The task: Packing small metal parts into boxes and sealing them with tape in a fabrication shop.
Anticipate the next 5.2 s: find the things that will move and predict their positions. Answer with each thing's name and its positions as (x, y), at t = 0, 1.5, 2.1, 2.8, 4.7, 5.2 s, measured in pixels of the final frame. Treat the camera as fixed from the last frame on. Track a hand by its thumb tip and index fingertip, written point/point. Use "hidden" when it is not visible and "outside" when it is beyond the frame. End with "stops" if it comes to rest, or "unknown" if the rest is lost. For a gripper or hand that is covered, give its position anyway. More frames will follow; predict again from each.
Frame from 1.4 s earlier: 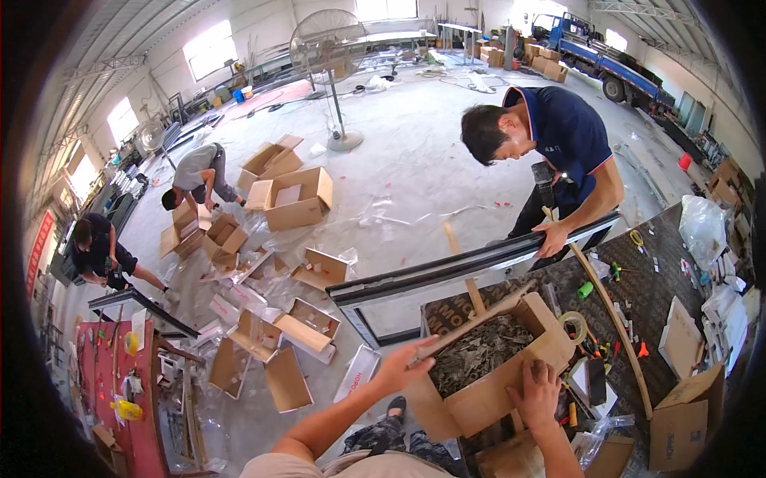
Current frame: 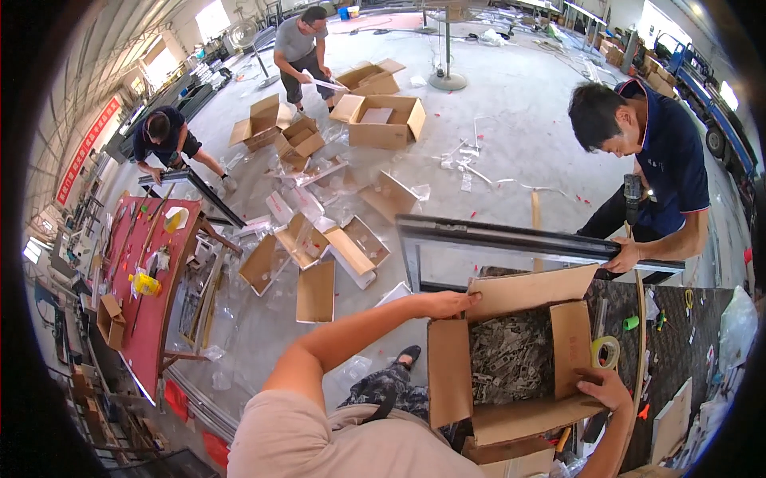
cardboard box of small metal parts: (512, 357) (531, 355) (531, 357) (532, 381) (533, 365) (528, 357)
yellowish packing tape roll: (606, 353) (606, 353) (606, 353) (606, 353) (607, 367) (622, 313)
left hand: (482, 297)/(469, 311) (488, 373)/(494, 341) (480, 345)/(480, 332) (514, 349)/(516, 343) (526, 383)/(547, 356) (531, 377)/(547, 349)
right hand: (579, 386)/(580, 373) (559, 373)/(568, 367) (503, 409)/(537, 375) (498, 414)/(528, 381) (590, 374)/(601, 366) (641, 333)/(636, 320)

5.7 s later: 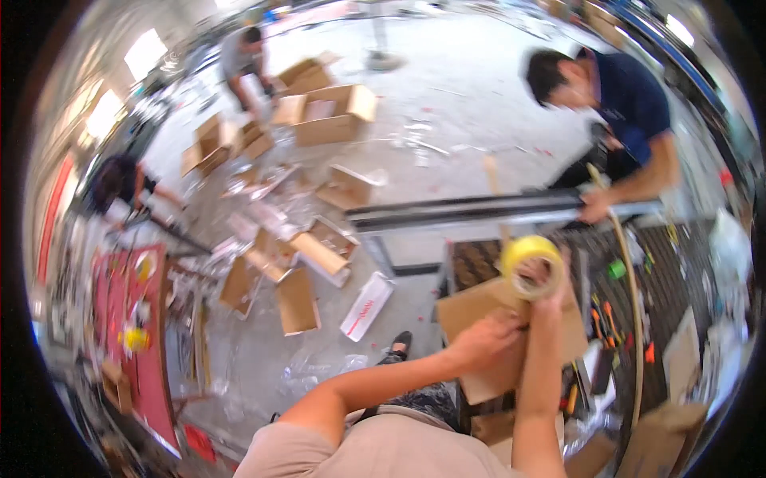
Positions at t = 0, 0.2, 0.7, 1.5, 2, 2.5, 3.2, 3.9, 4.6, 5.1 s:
yellowish packing tape roll: (531, 268) (517, 269) (506, 275) (499, 267) (522, 279) (585, 301) (579, 317) (591, 297) (601, 308) (624, 301)
left hand: (507, 350)/(513, 332) (490, 312)/(491, 302) (494, 255)/(483, 263) (564, 264)/(552, 278) (570, 220)/(558, 221) (603, 292)/(600, 286) (601, 304)/(602, 296) (592, 308)/(590, 305) (591, 309)/(579, 310) (605, 284)/(605, 286)
right hand: (563, 247)/(545, 253) (554, 244)/(532, 251) (530, 253)/(517, 250) (540, 258)/(527, 247) (556, 261)/(536, 253) (573, 358)/(573, 332) (579, 366)/(566, 338) (547, 342)/(561, 333) (605, 359)/(593, 335) (630, 367)/(615, 336)

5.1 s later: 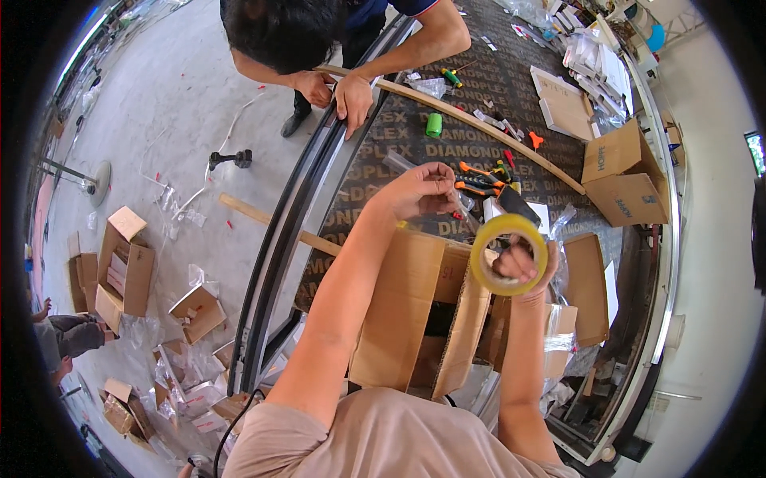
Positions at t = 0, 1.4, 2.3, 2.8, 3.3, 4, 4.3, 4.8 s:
cardboard box of small metal parts: (425, 315) (425, 315) (425, 315) (444, 319) (440, 321) (420, 314) (417, 310) (411, 315)
yellowish packing tape roll: (509, 255) (487, 208) (473, 243) (467, 251) (439, 235) (413, 200) (452, 214) (462, 279)
left hand: (450, 182)/(450, 182) (435, 207)/(440, 203) (441, 199)/(441, 192) (485, 327)/(440, 272) (503, 312)/(442, 266) (469, 297)/(439, 266) (433, 296)/(430, 273) (428, 295)/(415, 269)
right hand: (558, 241)/(516, 237) (507, 171)/(488, 184) (493, 214)/(473, 219) (480, 212)/(459, 214) (440, 184)/(422, 190) (421, 142)/(403, 156) (464, 166)/(450, 171) (470, 262)/(458, 253)

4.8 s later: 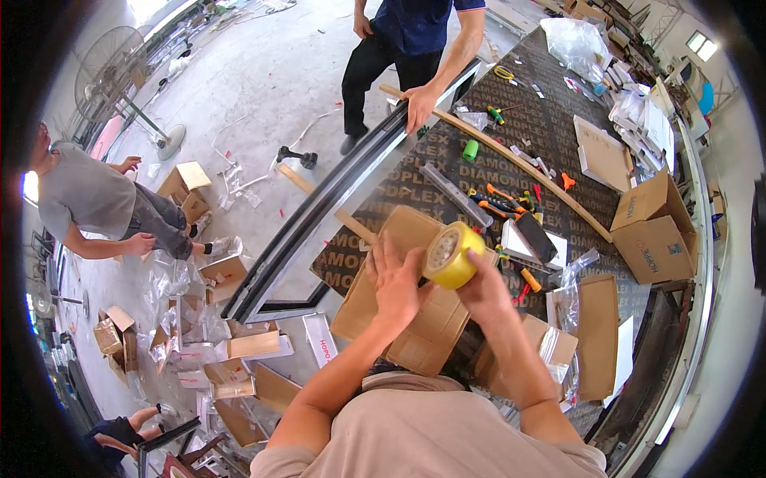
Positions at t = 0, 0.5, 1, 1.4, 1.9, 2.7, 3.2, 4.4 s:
cardboard box of small metal parts: (407, 293) (422, 289) (417, 291) (418, 290) (419, 290) (420, 291) (417, 289) (412, 292)
yellowish packing tape roll: (454, 255) (443, 248) (443, 248) (443, 248) (443, 248) (432, 258) (377, 339) (359, 383)
left hand: (428, 281)/(419, 249) (419, 290)/(414, 247) (406, 264)/(393, 225) (405, 266)/(391, 224) (404, 264)/(390, 224) (431, 254)/(422, 249) (392, 333)/(368, 333) (372, 367)/(355, 374)
right hand: (468, 251)/(462, 247) (464, 285)/(496, 261) (449, 293)/(490, 263) (449, 301)/(455, 281) (417, 330)/(410, 308) (411, 331)/(407, 307) (412, 329)/(408, 307) (422, 319)/(420, 309)

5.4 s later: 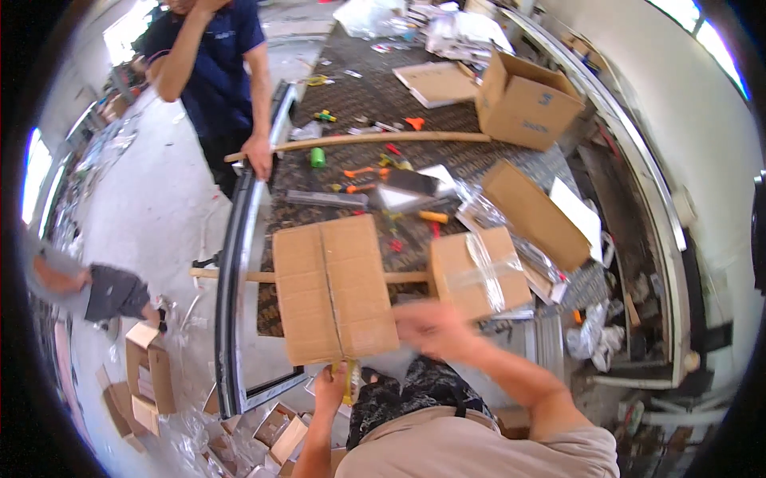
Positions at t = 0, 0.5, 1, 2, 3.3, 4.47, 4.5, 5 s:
yellowish packing tape roll: (348, 382) (343, 368) (342, 372) (332, 389) (347, 379) (358, 372) (358, 370) (354, 378)
long clear plastic bag: (509, 237) (509, 237) (509, 237) (534, 230) (495, 231) (469, 210) stops
left hand: (343, 363)/(341, 368) (336, 355)/(329, 362) (332, 360)/(328, 368) (307, 376)/(313, 380) (326, 362)/(332, 371) (348, 358)/(350, 363) (348, 357)/(348, 361) (343, 369)/(340, 367)
right hand: (400, 331)/(398, 319) (492, 215)/(499, 201) (513, 228)/(515, 220) (511, 271)/(516, 265) (482, 202)/(475, 191) (336, 356)/(308, 328) (336, 356)/(308, 329) (373, 258)/(370, 246)

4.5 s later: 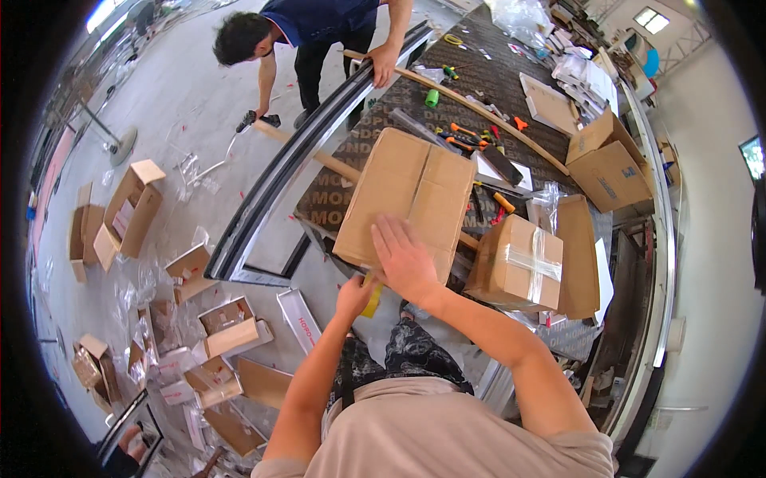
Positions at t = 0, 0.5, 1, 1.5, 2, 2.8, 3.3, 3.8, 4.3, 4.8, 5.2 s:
yellowish packing tape roll: (370, 298) (367, 301) (353, 325) (355, 322) (356, 319) (383, 289) (378, 300) (391, 339) (355, 323) (321, 287) (353, 253)
orange-handled chisel: (502, 201) (502, 201) (502, 201) (502, 201) (504, 218) (502, 314) (414, 293) (443, 268) (471, 243) (497, 218) (486, 232)
left hand: (375, 279)/(367, 284) (364, 287)/(359, 284) (347, 307)/(341, 296) (346, 307)/(339, 304) (352, 307)/(348, 305) (379, 281)/(375, 272) (377, 282)/(376, 279) (400, 326)/(397, 322) (357, 307)/(358, 307) (323, 293)/(325, 288) (354, 263)/(354, 254)
right hand: (382, 267)/(379, 226) (478, 201)/(475, 191) (526, 174)/(526, 176) (508, 163)/(505, 168) (504, 227)/(506, 218) (490, 288)/(478, 289) (418, 311)/(412, 297) (383, 288)/(387, 290) (373, 293)/(368, 282) (496, 195)/(493, 192) (392, 304)/(391, 274)

